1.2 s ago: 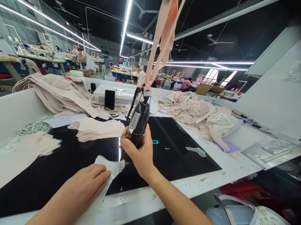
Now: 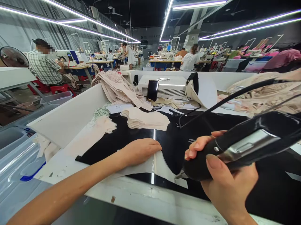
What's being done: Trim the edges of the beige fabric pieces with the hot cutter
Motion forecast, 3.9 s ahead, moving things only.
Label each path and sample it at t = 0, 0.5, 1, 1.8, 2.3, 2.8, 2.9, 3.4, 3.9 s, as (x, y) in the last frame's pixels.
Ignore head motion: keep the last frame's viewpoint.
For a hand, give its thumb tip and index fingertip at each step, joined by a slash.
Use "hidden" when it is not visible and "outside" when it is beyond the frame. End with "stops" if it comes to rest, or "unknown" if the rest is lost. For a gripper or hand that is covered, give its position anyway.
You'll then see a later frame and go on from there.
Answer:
black handheld hot cutter: (242, 145) (239, 145) (232, 139) (200, 113) (204, 116) (216, 117) (216, 118) (207, 120) (212, 123)
left hand: (153, 150)/(161, 151) (150, 154)/(160, 154) (151, 155)/(160, 154) (153, 156)/(160, 155) (152, 156)/(161, 155) (154, 155)/(161, 156) (158, 159)/(161, 160) (155, 163)/(161, 163) (152, 163)/(160, 165)
right hand: (203, 151)/(213, 138) (207, 149)/(215, 137) (206, 139)/(215, 128) (175, 114)/(187, 112) (179, 118)/(191, 115) (187, 119)/(198, 116) (187, 120)/(198, 117) (180, 123)/(190, 118) (183, 127)/(193, 121)

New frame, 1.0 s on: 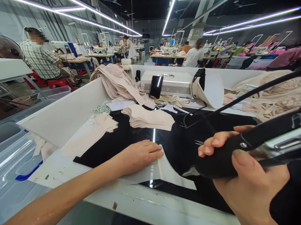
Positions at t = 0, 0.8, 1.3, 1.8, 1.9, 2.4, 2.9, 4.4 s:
black handheld hot cutter: (259, 147) (213, 113) (220, 117) (239, 120) (241, 121) (231, 124) (239, 129) outside
beige fabric piece: (150, 170) (151, 171) (149, 172) (150, 170) (150, 172) (150, 172) (150, 171) (140, 156)
left hand: (153, 155)/(163, 154) (156, 157)/(163, 155) (155, 156)/(163, 155) (157, 156)/(164, 156) (162, 160)/(164, 161) (157, 164)/(164, 164) (155, 164)/(163, 166) (169, 175)/(167, 176)
right hand: (226, 145)/(233, 132) (186, 113)/(198, 112) (190, 119)/(202, 115) (203, 121)/(213, 117) (203, 123)/(212, 118) (193, 125)/(202, 119) (197, 129)/(206, 123) (234, 157)/(243, 140)

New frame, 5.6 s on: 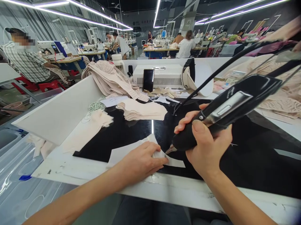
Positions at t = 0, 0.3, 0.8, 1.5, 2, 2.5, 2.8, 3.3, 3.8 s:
black handheld hot cutter: (225, 111) (216, 110) (208, 111) (245, 91) stops
beige fabric piece: (136, 149) (136, 148) (136, 147) (144, 158) (143, 137) (144, 103) (145, 106) (143, 110) (143, 110)
left hand: (162, 164)/(166, 162) (163, 165)/(168, 162) (161, 161)/(167, 155) (157, 135)/(156, 139) (135, 112)/(139, 109) (130, 94)/(134, 91) (135, 98)/(132, 96) (121, 104)/(118, 101) (103, 119)/(100, 117)
right hand: (188, 117)/(200, 110) (182, 117)/(193, 109) (180, 114)/(190, 110) (172, 163)/(168, 154) (147, 134)/(144, 135) (162, 99)/(161, 99) (156, 100)/(158, 100) (157, 109)/(155, 107) (150, 118)/(148, 119)

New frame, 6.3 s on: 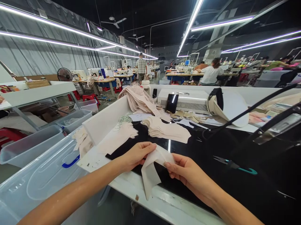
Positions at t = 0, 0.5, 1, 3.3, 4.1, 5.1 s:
black handheld hot cutter: (275, 134) (275, 134) (275, 134) hidden (258, 150) (253, 147)
beige fabric piece: (154, 164) (158, 173) (158, 172) (156, 157) stops
left hand: (162, 144)/(154, 152) (179, 165)/(164, 169) (149, 157)/(146, 161) (170, 179)/(172, 167) (184, 187)/(177, 183) (181, 184)/(182, 181)

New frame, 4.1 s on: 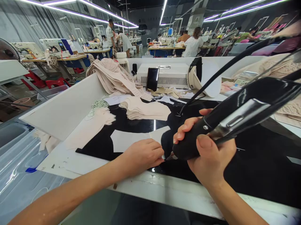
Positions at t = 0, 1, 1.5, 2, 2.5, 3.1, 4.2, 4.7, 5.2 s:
black handheld hot cutter: (235, 120) (233, 117) (233, 117) (232, 116) (232, 114) (230, 114) (232, 123) (250, 104) (237, 109)
beige fabric piece: (139, 139) (138, 139) (138, 138) (137, 137) (138, 138) (138, 138) (139, 142) (133, 146) (131, 148)
left hand: (164, 160)/(157, 159) (160, 160)/(162, 156) (162, 161)/(161, 155) (159, 161)/(162, 158) (158, 161)/(162, 158) (157, 160)/(163, 158) (156, 167)/(160, 163) (166, 160)/(167, 159) (167, 154)/(170, 152)
right hand: (194, 131)/(198, 117) (188, 130)/(198, 114) (188, 130)/(198, 114) (187, 130)/(199, 114) (188, 127)/(201, 112) (185, 125)/(197, 113) (188, 132)/(200, 119) (213, 110)/(220, 111) (209, 114)/(213, 112)

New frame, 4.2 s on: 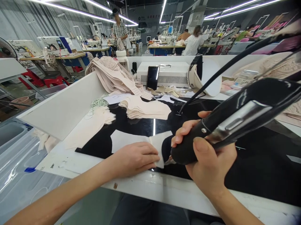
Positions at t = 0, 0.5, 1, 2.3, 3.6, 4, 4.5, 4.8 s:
black handheld hot cutter: (233, 122) (257, 101) (250, 105) (255, 108) (245, 109) (229, 106) (223, 108) (235, 111)
beige fabric piece: (139, 141) (133, 145) stops
left hand: (156, 166)/(160, 162) (166, 159)/(167, 158) (168, 153)/(170, 151) (166, 154)/(168, 153) (156, 154)/(162, 155) stops
right hand: (189, 131)/(201, 118) (215, 108)/(222, 110) (211, 112)/(215, 111) (213, 116)/(216, 113) (205, 117)/(217, 109) (195, 114)/(201, 111) (190, 115)/(199, 112) (198, 116)/(203, 114)

